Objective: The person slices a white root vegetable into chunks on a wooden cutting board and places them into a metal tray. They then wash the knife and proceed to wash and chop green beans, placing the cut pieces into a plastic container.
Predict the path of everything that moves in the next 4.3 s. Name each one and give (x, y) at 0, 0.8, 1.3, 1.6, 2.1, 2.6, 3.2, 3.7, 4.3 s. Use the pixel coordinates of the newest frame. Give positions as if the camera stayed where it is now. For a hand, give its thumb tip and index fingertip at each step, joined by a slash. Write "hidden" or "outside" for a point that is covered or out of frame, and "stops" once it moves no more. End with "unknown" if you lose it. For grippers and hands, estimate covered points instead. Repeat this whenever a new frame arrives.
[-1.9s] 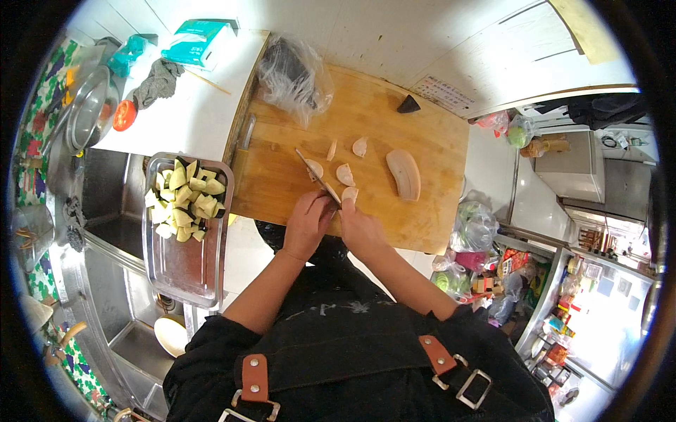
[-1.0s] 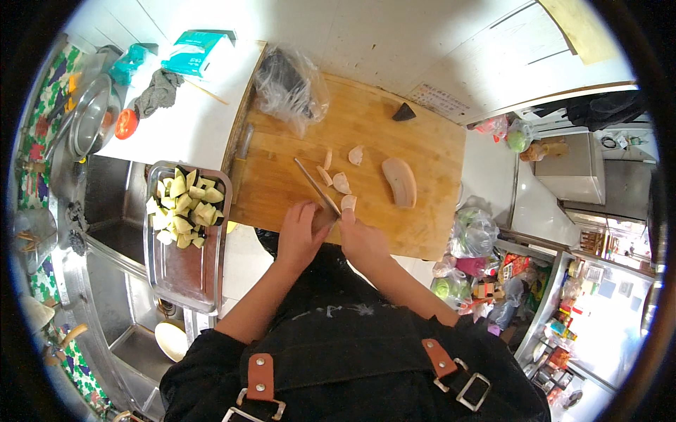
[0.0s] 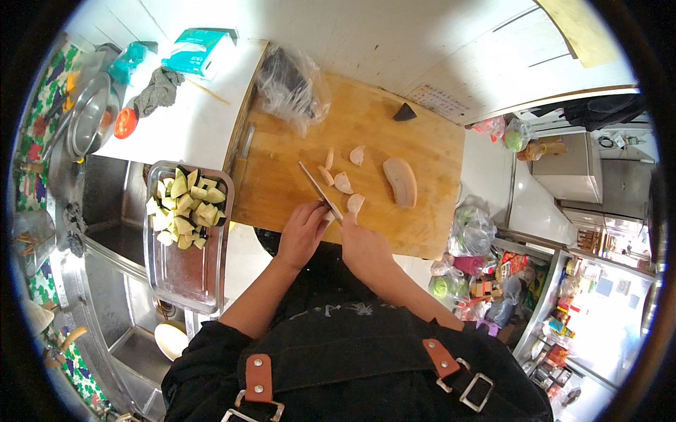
steel cleaver: (321, 191) (313, 191) (308, 186) (305, 191) (305, 187) (301, 193) (298, 196) (292, 198) (309, 185)
peeled white root vegetable half: (322, 216) (319, 217) (314, 214) (314, 216) (313, 214) (311, 216) (308, 219) (306, 217) (316, 210)
left hand: (325, 223)/(326, 207) (320, 225)/(320, 209) (316, 222)/(315, 207) (313, 224)/(313, 209) (314, 224)/(312, 208) (311, 223)/(309, 209) (310, 225)/(306, 213) (305, 225)/(302, 215) (312, 222)/(309, 210)
right hand: (345, 232)/(352, 226) (339, 230)/(345, 223) (335, 224)/(338, 214) (333, 232)/(339, 221) (334, 228)/(335, 219) (328, 232)/(331, 224) (328, 235)/(330, 227) (325, 236)/(327, 228) (332, 230)/(343, 225)

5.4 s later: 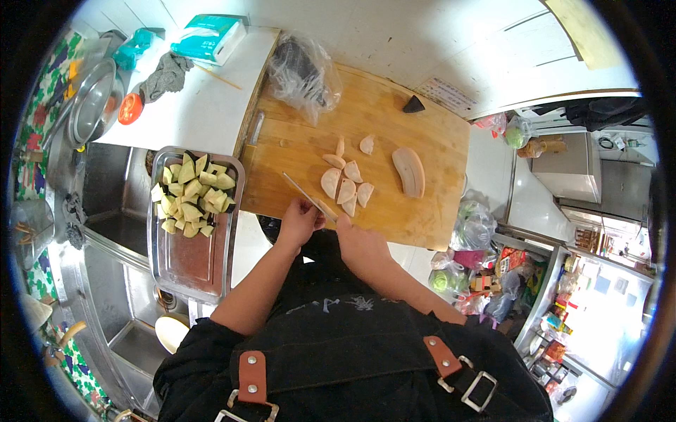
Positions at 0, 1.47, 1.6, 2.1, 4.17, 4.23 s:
steel cleaver: (309, 197) (383, 210) (378, 222) (378, 217) (336, 204) (336, 205)
left hand: (318, 203)/(315, 205) (379, 176)/(384, 154) (369, 162)/(367, 146) (326, 177)/(313, 169) (286, 185)/(291, 175) (282, 179)/(297, 170)
right hand: (346, 234)/(347, 229) (391, 243)/(403, 233) (403, 259)/(413, 248) (399, 247)/(400, 238) (364, 239)/(368, 234) (365, 238)/(365, 233)

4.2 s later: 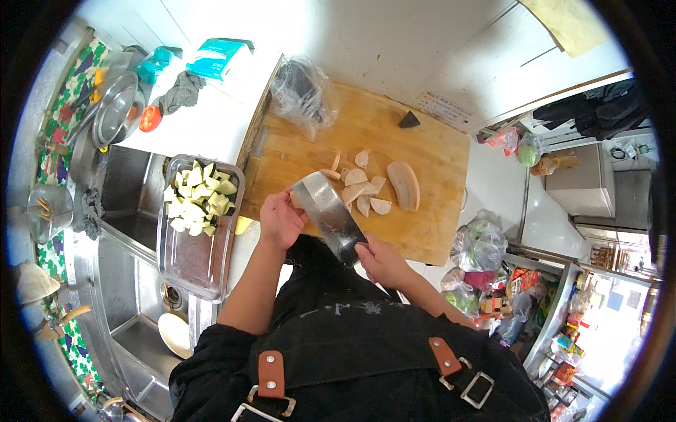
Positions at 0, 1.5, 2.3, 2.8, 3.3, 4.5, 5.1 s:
steel cleaver: (330, 216) (385, 210) (251, 233) (202, 248) (450, 192) (421, 194) (431, 217)
peeled white root vegetable half: (405, 185) (405, 185) (405, 185) (405, 185) (405, 185) (405, 185) (379, 192)
left hand: (281, 191)/(295, 184) (372, 212)/(379, 167) (248, 223)/(229, 205) (198, 267)/(189, 262) (353, 203)/(361, 191) (190, 285)/(174, 272) (362, 194)/(377, 172)
right hand: (356, 248)/(357, 245) (384, 239)/(382, 242) (272, 256)/(275, 257) (231, 261)/(241, 257) (442, 231)/(443, 234) (430, 223)/(436, 222) (436, 249)/(440, 251)

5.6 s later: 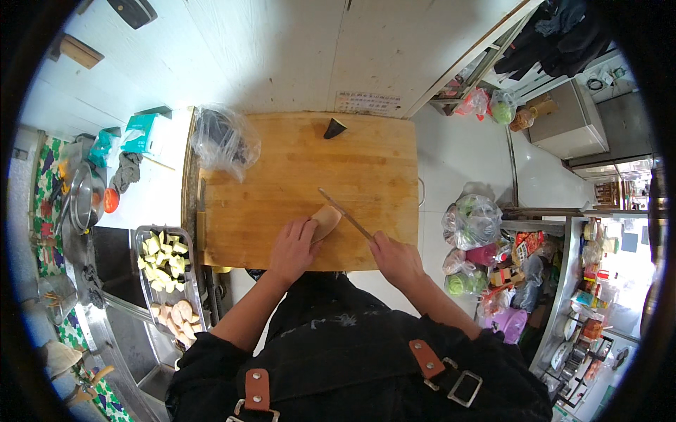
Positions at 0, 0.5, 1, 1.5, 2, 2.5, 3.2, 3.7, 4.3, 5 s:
steel cleaver: (345, 214) (327, 212) (326, 206) (322, 201) (320, 202) (319, 204) (314, 204) (309, 203) (307, 202) (304, 207)
peeled white root vegetable half: (322, 224) (322, 220) (314, 222) (313, 226) (312, 225) (313, 226) (310, 226) (310, 227) (309, 228) (304, 230)
left hand: (318, 242)/(317, 221) (328, 232)/(330, 221) (331, 233)/(332, 221) (331, 234)/(333, 223) (329, 235)/(331, 223) (328, 234)/(328, 225) (323, 236)/(324, 226) (319, 238)/(321, 230) (317, 239)/(318, 230) (313, 241)/(313, 231)
right hand: (372, 244)/(380, 244) (357, 242)/(366, 239) (352, 235)/(362, 233) (346, 231)/(357, 228) (341, 233)/(351, 231) (339, 236)/(350, 230) (333, 236)/(345, 231) (337, 240)/(342, 230) (331, 240)/(338, 234) (328, 245)/(334, 239)

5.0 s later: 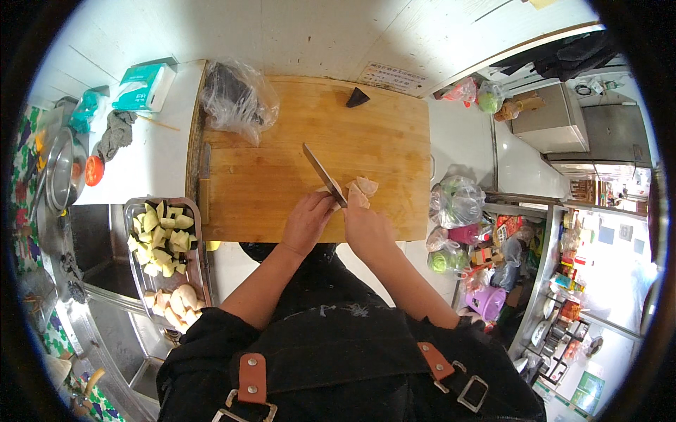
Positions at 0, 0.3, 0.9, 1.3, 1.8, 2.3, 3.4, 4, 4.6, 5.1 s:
steel cleaver: (325, 175) (322, 171) (321, 175) (314, 170) (316, 169) (314, 175) (305, 179) (306, 174) (299, 194) (318, 237)
left hand: (332, 211)/(334, 200) (330, 211)/(333, 198) (329, 211)/(328, 198) (322, 209)/(324, 195) (326, 209)/(324, 199) (323, 210)/(322, 199) (315, 211)/(314, 201) (318, 207)/(317, 198) (328, 203)/(321, 173) (306, 176)/(306, 156)
right hand: (350, 215)/(355, 209) (342, 210)/(348, 205) (337, 210)/(349, 207) (336, 206)/(348, 203) (337, 205)/(346, 201) (330, 212)/(341, 209) (327, 215)/(338, 209) (327, 204)/(337, 202) (329, 234)/(338, 223) (355, 266)/(357, 254)

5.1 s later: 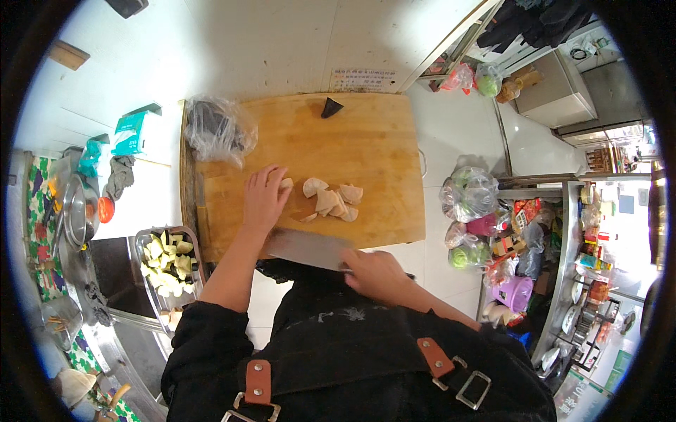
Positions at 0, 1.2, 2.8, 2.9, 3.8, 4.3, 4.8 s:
steel cleaver: (308, 249) (335, 265) (349, 217) (349, 217) (347, 221) (343, 222) (334, 223)
left hand: (292, 192)/(289, 173) (313, 208)/(307, 187) (258, 224)/(254, 211) (258, 223)/(255, 211) (278, 234)/(268, 212) (268, 225)/(262, 221) (282, 235)/(274, 217)
right hand: (348, 274)/(348, 262) (374, 285)/(368, 270) (381, 244)/(378, 232) (381, 244)/(378, 232) (380, 247)/(377, 235) (378, 248)/(375, 236) (366, 247)/(369, 241)

